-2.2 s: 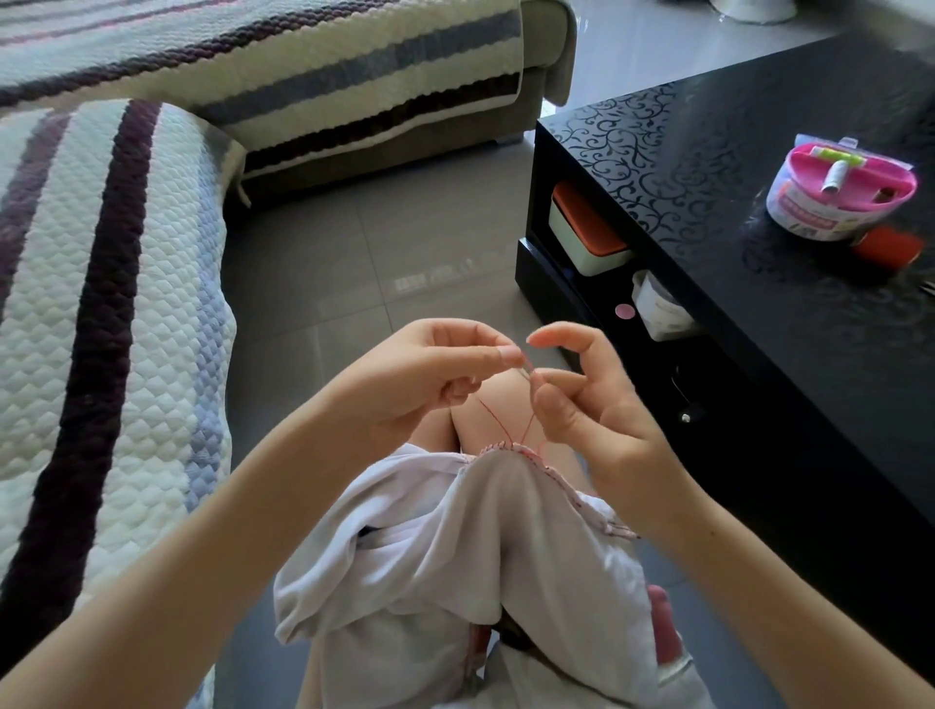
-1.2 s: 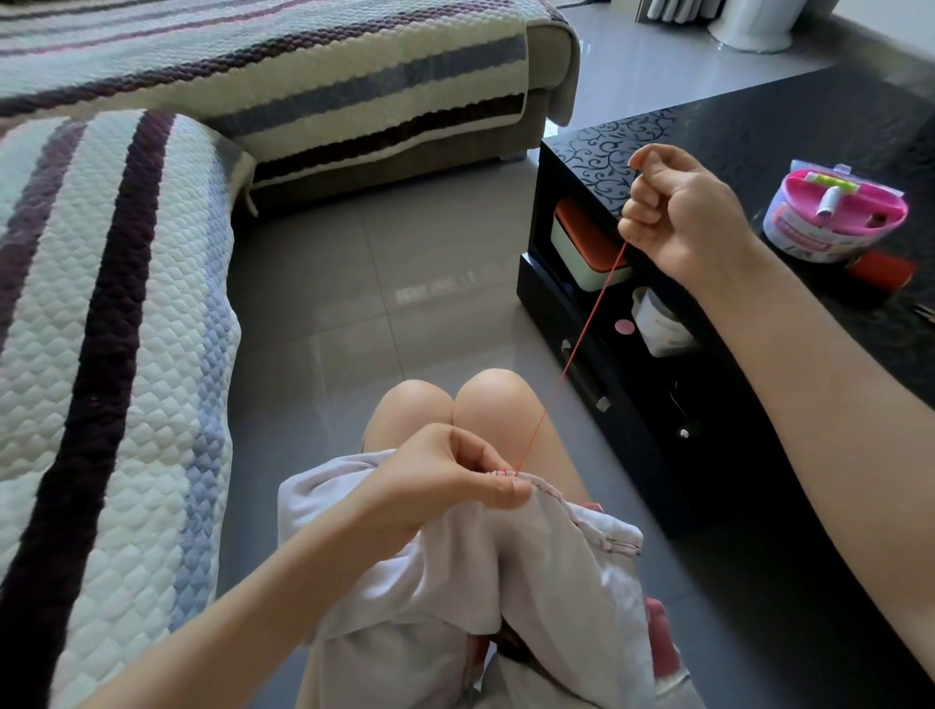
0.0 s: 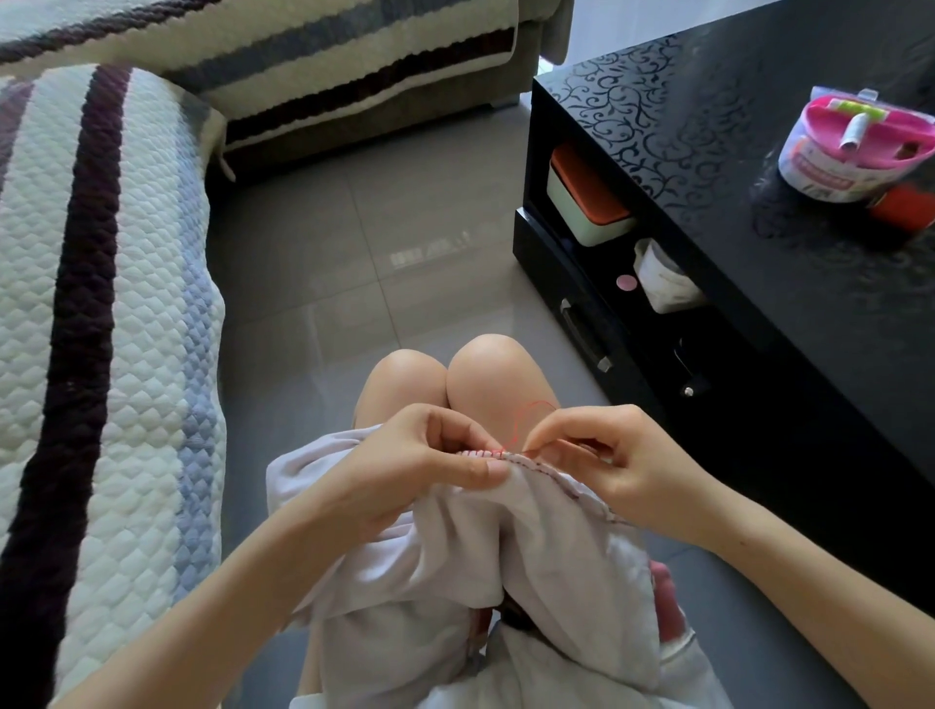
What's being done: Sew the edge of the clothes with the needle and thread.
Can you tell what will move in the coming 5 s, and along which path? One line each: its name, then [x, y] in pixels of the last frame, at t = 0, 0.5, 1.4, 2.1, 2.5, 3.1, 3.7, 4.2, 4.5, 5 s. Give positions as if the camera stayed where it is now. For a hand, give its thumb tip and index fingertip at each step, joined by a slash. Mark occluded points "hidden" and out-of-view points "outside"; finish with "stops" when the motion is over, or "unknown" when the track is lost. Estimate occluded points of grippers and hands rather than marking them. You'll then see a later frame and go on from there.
white garment with red trim: [475, 563] [475, 559] [478, 561] [473, 560] [467, 577] [464, 584] [469, 572] [475, 553] stops
sewing needle with red thread: [523, 453] [524, 453] [522, 455] [504, 420] [486, 421] [485, 448] [615, 320] [529, 354] [549, 316] [650, 223]
left hand: [519, 482]/[514, 473] [519, 481]/[510, 472] [522, 476]/[517, 475] [513, 425]/[512, 438] [492, 423]/[497, 436] [495, 423]/[495, 444] [481, 356]/[485, 355] [578, 306]/[566, 333] [562, 288]/[559, 317] [562, 437]/[554, 442]
right hand: [536, 448]/[520, 460] [534, 445]/[520, 459] [534, 453]/[520, 448] [516, 427]/[491, 417] [489, 418]/[494, 423] [506, 415]/[490, 438] [612, 312]/[620, 337] [533, 355]/[526, 363] [542, 338]/[558, 295] [631, 221]/[635, 235]

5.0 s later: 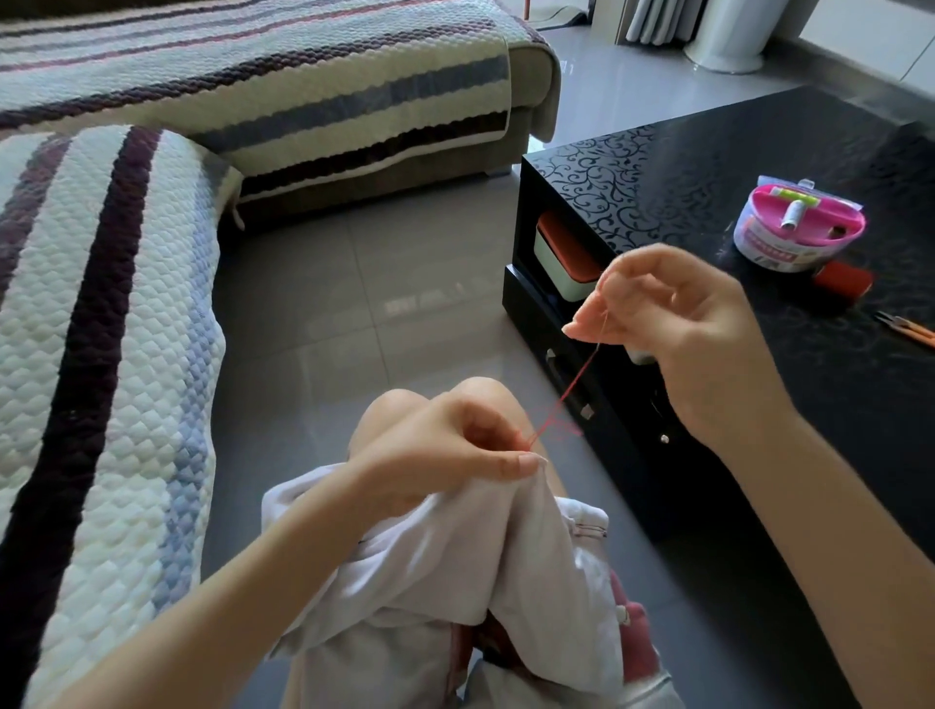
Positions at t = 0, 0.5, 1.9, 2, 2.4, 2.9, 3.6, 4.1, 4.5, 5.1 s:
sewing needle with red thread: [605, 285] [583, 281] [516, 473] [515, 473] [506, 475] [510, 477] [493, 439] [484, 436] [571, 376] [500, 399]
left hand: [538, 466]/[529, 469] [513, 478]/[507, 478] [504, 500]/[505, 497] [505, 499]/[506, 496] [502, 501]/[504, 501] [510, 480]/[511, 493] [499, 441]/[505, 450] [491, 445]/[498, 455] [474, 403]/[469, 405] [526, 373]/[518, 376]
right hand: [590, 283]/[594, 294] [587, 280]/[586, 285] [519, 469]/[517, 476] [518, 472]/[514, 478] [506, 477]/[512, 484] [516, 482]/[511, 486] [505, 454]/[486, 427] [509, 402]/[497, 416] [572, 373]/[559, 382] [502, 409]/[501, 405]

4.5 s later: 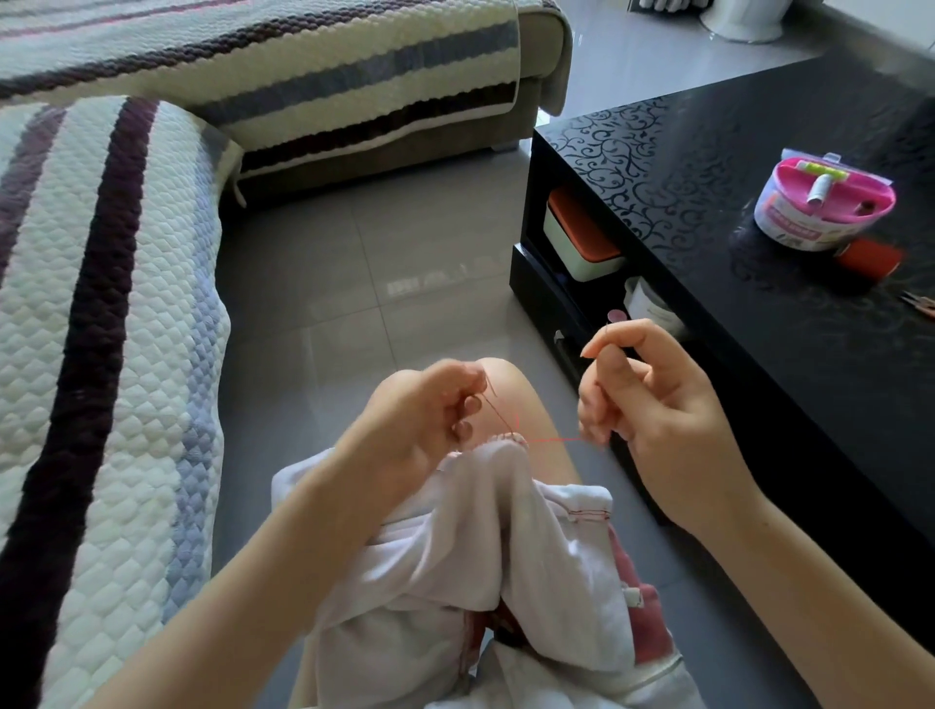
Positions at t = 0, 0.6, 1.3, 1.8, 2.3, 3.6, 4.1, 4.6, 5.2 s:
sewing needle with red thread: [596, 357] [520, 380] [643, 291] [679, 186] [666, 143] [520, 468] [513, 473] [506, 454] [505, 437]
left hand: [493, 384]/[486, 386] [549, 353]/[541, 356] [564, 469]/[547, 472] [552, 472]/[536, 476] [551, 499]/[512, 502] [508, 482]/[511, 484] [515, 485]/[519, 485] [520, 459]/[518, 459] [514, 448]/[521, 453]
right hand: [598, 353]/[583, 363] [522, 391]/[521, 386] [624, 306]/[608, 323] [666, 198]/[658, 213] [666, 143]/[656, 160] [527, 465]/[516, 468] [513, 481]/[509, 480] [515, 464]/[518, 468] [506, 433]/[508, 438]

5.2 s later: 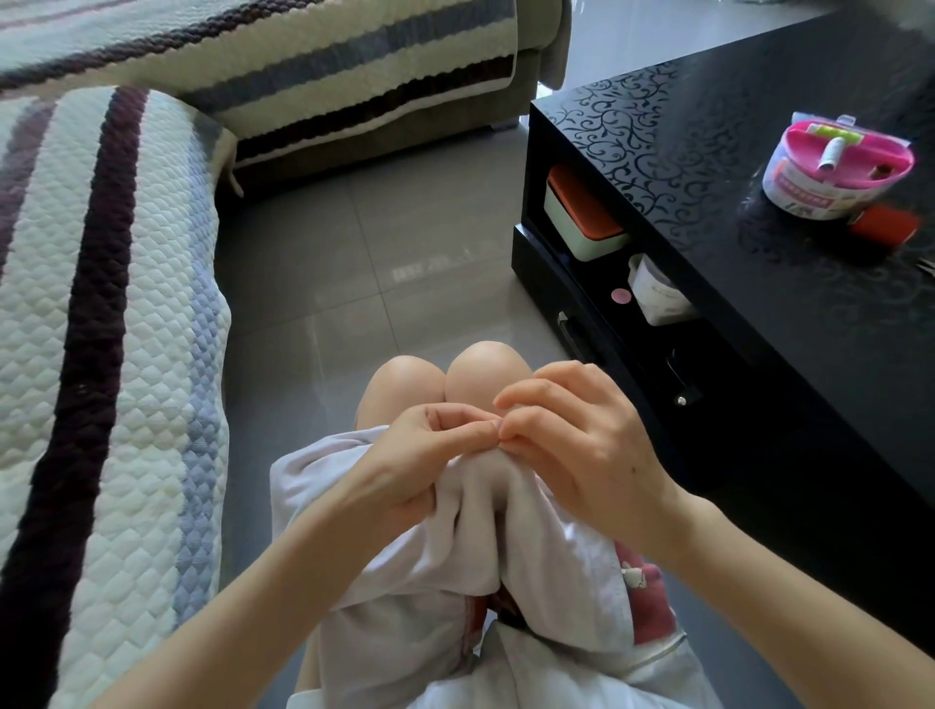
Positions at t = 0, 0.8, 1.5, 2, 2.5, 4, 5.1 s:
sewing needle with red thread: [500, 421] [519, 410] [596, 303] [524, 360] [539, 332] [630, 153] [566, 461]
left hand: [510, 431]/[516, 436] [516, 409]/[525, 423] [515, 388]/[517, 401] [535, 333]/[530, 347] [536, 321]/[544, 339] [516, 476]/[493, 475] [532, 474]/[532, 470]
right hand: [500, 417]/[503, 421] [527, 393]/[527, 409] [591, 300]/[594, 312] [538, 366]/[528, 378] [532, 329]/[535, 311] [628, 162]/[630, 165] [560, 469]/[567, 478]

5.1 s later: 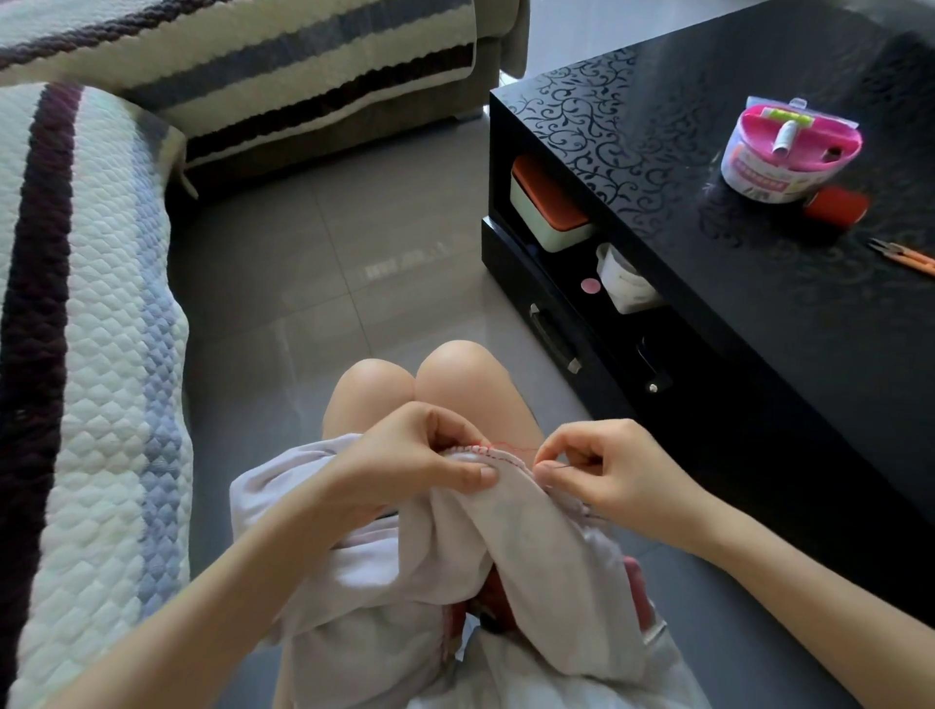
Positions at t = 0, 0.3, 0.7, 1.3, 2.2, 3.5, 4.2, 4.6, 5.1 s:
white garment with red trim: [453, 563] [455, 559] [459, 552] [457, 536] [459, 539] [462, 547] [475, 539] [485, 546] [467, 559]
sewing needle with red thread: [536, 462] [534, 470] [545, 422] [530, 438] [527, 444] [573, 400] [544, 389] [573, 353] [625, 264]
left hand: [500, 480]/[500, 476] [505, 473]/[501, 471] [508, 462]/[508, 459] [513, 450]/[515, 452] [517, 446]/[520, 455] [514, 407]/[523, 426] [563, 335]/[565, 349] [572, 356]/[567, 375] [527, 480]/[508, 472]
right hand: [531, 471]/[538, 479] [533, 478]/[534, 487] [546, 432]/[543, 436] [532, 436]/[527, 449] [528, 439]/[522, 447] [572, 402]/[572, 411] [550, 390]/[547, 400] [587, 353]/[562, 345] [616, 280]/[598, 293]

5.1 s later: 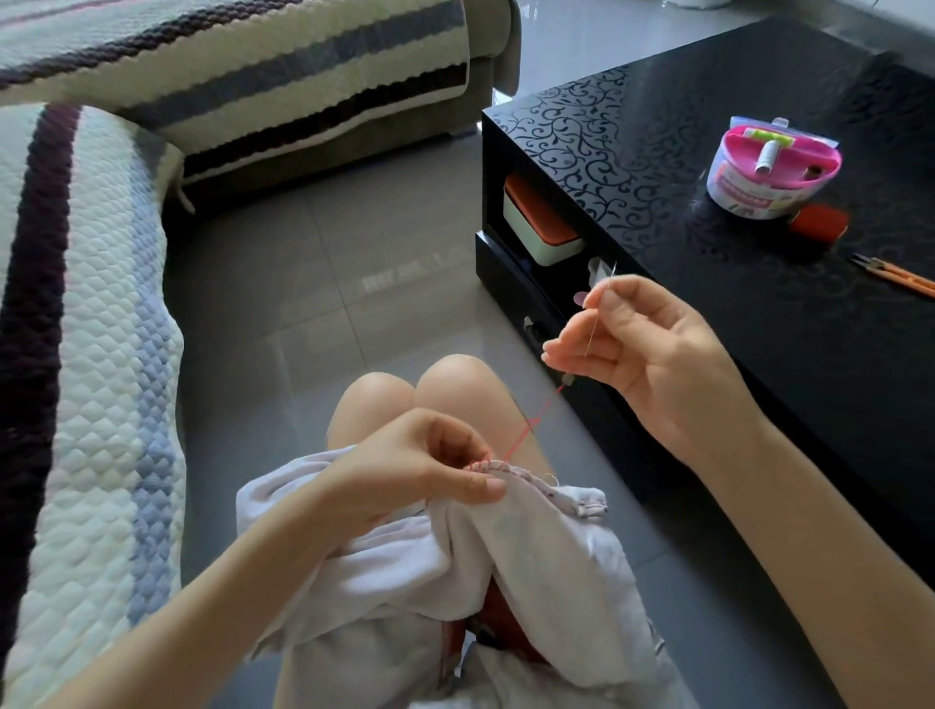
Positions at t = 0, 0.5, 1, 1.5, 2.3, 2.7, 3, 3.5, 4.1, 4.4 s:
white garment with red trim: [456, 577] [439, 584] [434, 580] [437, 572] [437, 567] [436, 566] [439, 564] [443, 569] [438, 567] [434, 571]
sewing needle with red thread: [608, 285] [555, 210] [540, 247] [483, 463] [485, 466] [488, 466] [495, 466] [492, 450] [483, 439] [470, 437]
left hand: [515, 497]/[497, 489] [481, 500]/[452, 503] [474, 496]/[455, 497] [472, 483]/[473, 489] [474, 486]/[478, 487] [477, 488]/[481, 491] [487, 472]/[490, 483] [491, 461]/[490, 458] [479, 438]/[485, 446] [491, 439]/[485, 446]
right hand: [600, 300]/[582, 313] [555, 216]/[552, 221] [546, 249]/[539, 254] [492, 457]/[483, 471] [492, 462]/[482, 477] [488, 466]/[482, 480] [493, 474]/[492, 478] [496, 467]/[495, 472] [488, 440]/[487, 428] [477, 427]/[478, 435]

